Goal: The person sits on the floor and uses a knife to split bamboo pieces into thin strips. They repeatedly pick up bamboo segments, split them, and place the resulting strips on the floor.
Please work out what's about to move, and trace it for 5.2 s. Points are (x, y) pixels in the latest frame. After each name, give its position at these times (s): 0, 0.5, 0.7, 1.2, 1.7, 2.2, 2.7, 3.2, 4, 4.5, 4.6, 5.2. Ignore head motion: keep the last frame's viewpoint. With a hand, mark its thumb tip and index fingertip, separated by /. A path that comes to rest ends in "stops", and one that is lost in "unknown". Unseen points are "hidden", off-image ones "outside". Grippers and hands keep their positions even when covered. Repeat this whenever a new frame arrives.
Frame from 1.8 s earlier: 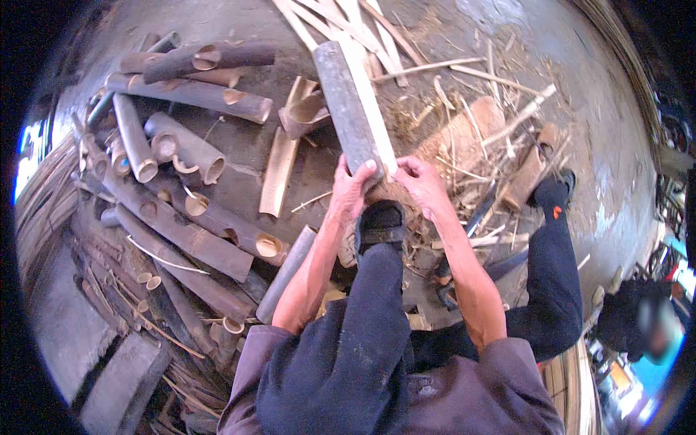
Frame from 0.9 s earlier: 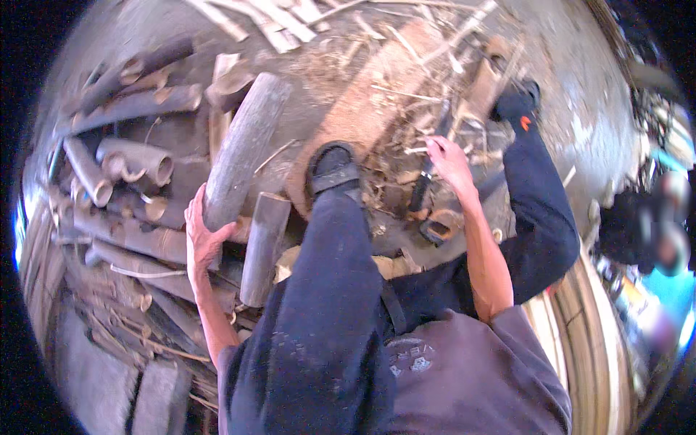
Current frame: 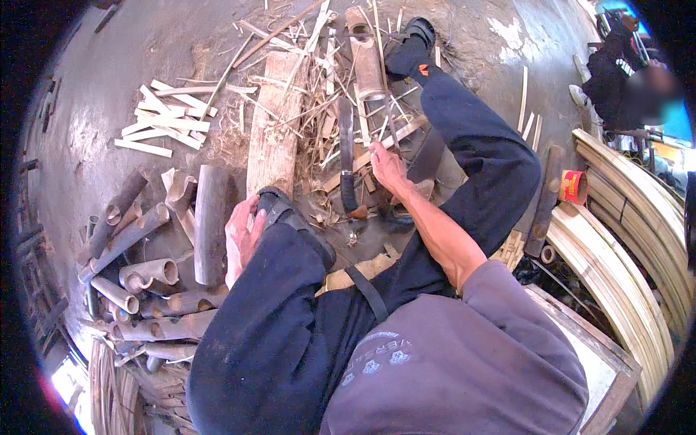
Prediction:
long pale bamboo strip: (373, 153) (386, 146) (393, 147) (399, 153) (408, 155) (307, 135) (187, 138) (161, 142) (219, 124) (193, 130) (181, 138) (175, 123)
left hand: (260, 212)/(255, 198) (282, 199)/(278, 184) (294, 194)/(291, 179) (301, 193)/(299, 179) (318, 182)/(316, 173) (283, 187)/(282, 195) (206, 172)/(206, 165) (190, 129)/(181, 120) (241, 130)/(225, 126) (207, 134)/(189, 139) (192, 136)/(175, 142) (195, 133)/(175, 141)
right hand: (373, 156)/(373, 149) (388, 142)/(395, 134) (397, 145)/(408, 131) (413, 151)/(418, 142) (414, 149)/(413, 143) (403, 141)/(413, 127) (365, 127)/(367, 127) (357, 194)/(372, 157) (359, 184)/(368, 159) (367, 195)/(374, 166) (363, 197)/(371, 167) (359, 202)/(371, 174)

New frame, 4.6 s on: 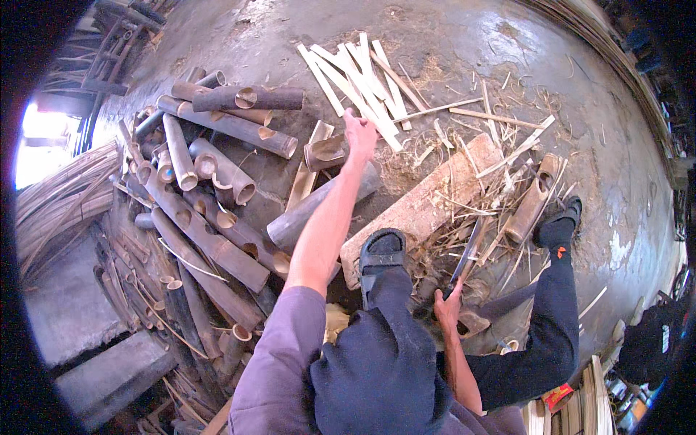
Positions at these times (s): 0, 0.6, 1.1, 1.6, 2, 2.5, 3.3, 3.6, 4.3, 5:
thick gray bamboo tube: (313, 207) (313, 207) (313, 207) (313, 207) (313, 207) (313, 207) (328, 182) (351, 178) (366, 183) (454, 199)
long pale bamboo strip: (375, 117) (383, 102) (383, 102) (383, 102) (383, 102) hidden hidden hidden hidden hidden
short flat bamboo strip: (500, 243) (500, 243) (500, 243) (500, 243) (500, 243) (496, 236) (495, 249) (482, 249) (474, 267) (475, 249)
long knife with black handle: (467, 253) (466, 251) (467, 251) (490, 269) hidden hidden hidden hidden hidden hidden
left hand: (377, 121)/(358, 108) (374, 117)/(351, 102) (370, 115)/(350, 101) (359, 114)/(350, 106) (328, 171)/(327, 163) (362, 215)/(363, 206) (341, 199)/(318, 144) (356, 214)/(328, 150) (342, 150)/(367, 149) (448, 214)/(470, 177)
right hand: (441, 290)/(465, 276) (435, 292)/(460, 280) (435, 292)/(459, 280) (455, 296)/(479, 292) (479, 267)/(489, 265) (482, 258)/(486, 257) (502, 259)/(503, 254) (492, 258)/(495, 253) (507, 262)/(520, 253) (501, 247)/(511, 240)

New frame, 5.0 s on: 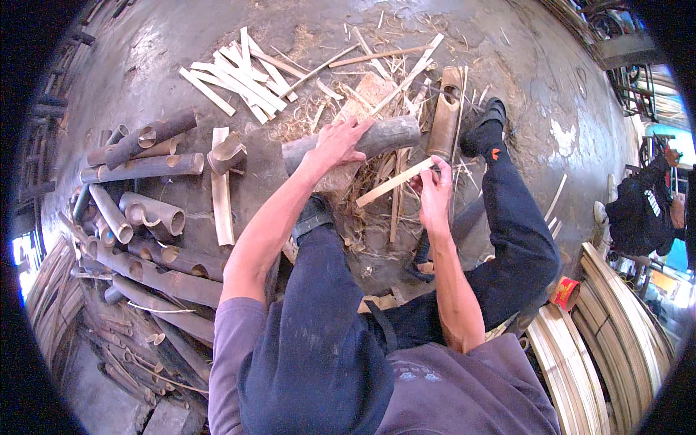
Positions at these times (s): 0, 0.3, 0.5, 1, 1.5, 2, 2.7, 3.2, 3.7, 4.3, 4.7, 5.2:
thick gray bamboo tube: (353, 144) (354, 145) (355, 143) (357, 140) (357, 139) (353, 137) (354, 140) (353, 140) (358, 140) (352, 127) (370, 119) (422, 115)
short flat bamboo strip: (396, 182) (387, 163) (385, 152) (380, 142) (378, 136) (378, 135) (379, 135) (379, 135) (406, 190) stops
brown bamboo piece with a notch hole: (446, 113) (446, 113) (446, 113) (446, 113) (446, 113) (446, 113) (446, 113) (446, 113) (447, 113) (437, 122) (440, 135) (445, 141)
left hand: (358, 161)/(364, 118) (311, 173)/(312, 129) (310, 176)/(309, 133) (330, 173)/(324, 131) (339, 160)/(337, 132) (337, 150)/(338, 135) (338, 152)/(317, 135) (338, 150)/(317, 137) (335, 151)/(311, 140) (323, 131)/(302, 146) (342, 117)/(313, 129) (412, 113)/(375, 106)
right hand: (424, 170)/(432, 159) (419, 154)/(426, 145) (415, 144)/(426, 138) (411, 134)/(418, 130) (410, 126)/(416, 126) (411, 127)/(415, 127) (412, 125)/(418, 125) (413, 124)/(418, 124) (429, 161)/(447, 156) (426, 168)/(450, 157) (427, 177)/(448, 168) (543, 249)/(551, 236)

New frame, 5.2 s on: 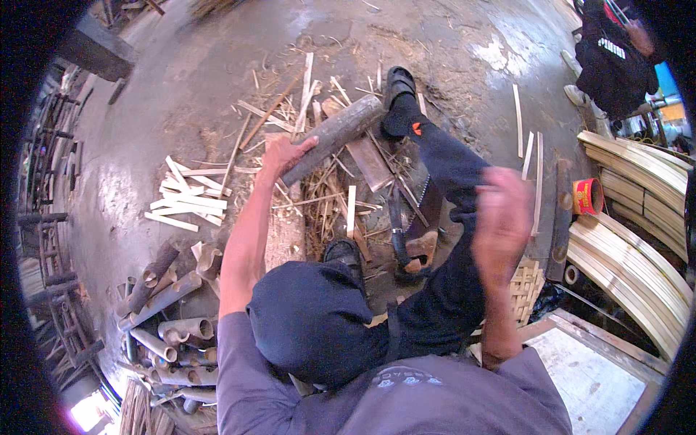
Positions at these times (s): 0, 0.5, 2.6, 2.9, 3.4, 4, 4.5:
thick gray bamboo tube: (329, 137) (340, 128) (356, 114) (345, 121) (330, 127) stops
hand saw with wooden handle: (428, 209) (422, 214) (582, 180) (477, 82) (349, 98) (325, 119) (326, 119)
left hand: (317, 143)/(291, 155) (327, 137)/(305, 129) (346, 123)/(317, 113) (337, 126)/(308, 119) (330, 134)/(305, 128) (326, 135)/(303, 134) (323, 129)/(304, 133)
right hand: (491, 196)/(494, 177) (484, 247)/(487, 242) (632, 218)/(643, 199) (594, 195)/(565, 212) (390, 155)/(393, 128) (356, 161)/(356, 145) (351, 156)/(353, 140)

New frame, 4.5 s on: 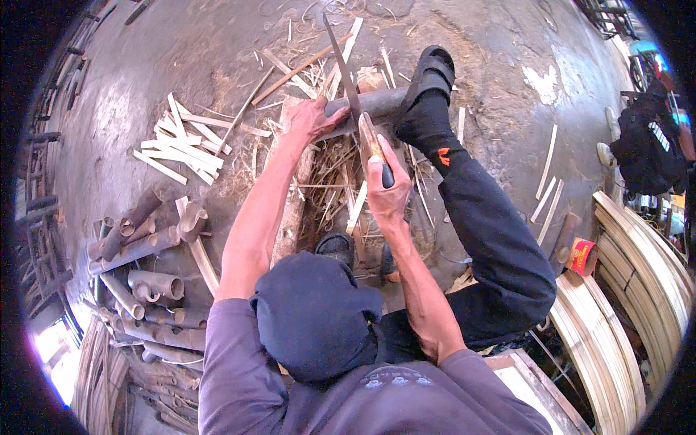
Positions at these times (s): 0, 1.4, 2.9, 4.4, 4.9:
hand saw with wooden handle: (357, 105) (356, 110) (352, 92) (359, 124) (368, 145)
left hand: (347, 111)/(323, 108) (348, 139)/(331, 106) stops
right hand: (376, 159)/(382, 139) (386, 169)/(391, 149) (378, 144)/(382, 128) (393, 191)/(399, 168) (396, 209)/(402, 186)

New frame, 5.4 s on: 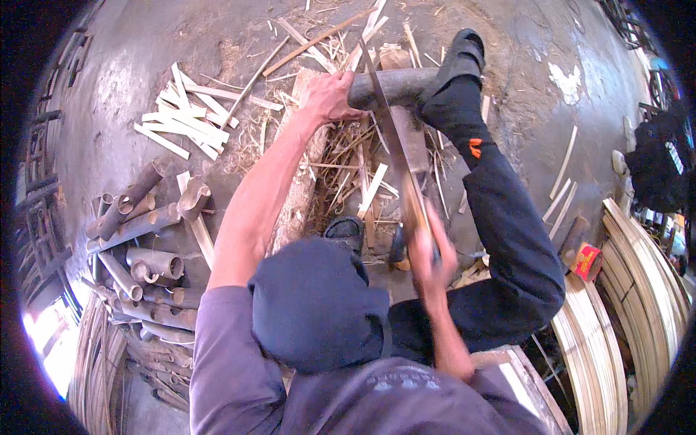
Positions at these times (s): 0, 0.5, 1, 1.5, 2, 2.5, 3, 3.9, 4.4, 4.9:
hand saw with wooden handle: (397, 152) (397, 169) (403, 186) (403, 186) (401, 180) (397, 173) (390, 159) (396, 180) (392, 176) (389, 154)
right hand: (424, 229)/(430, 204) (426, 241)/(431, 214) (428, 252)/(434, 225) (430, 254)/(435, 228) (427, 254)/(432, 226) (420, 246)/(426, 220) (414, 224)/(420, 199) (416, 251)/(422, 226) (415, 240)/(420, 216) (410, 221)/(417, 196)

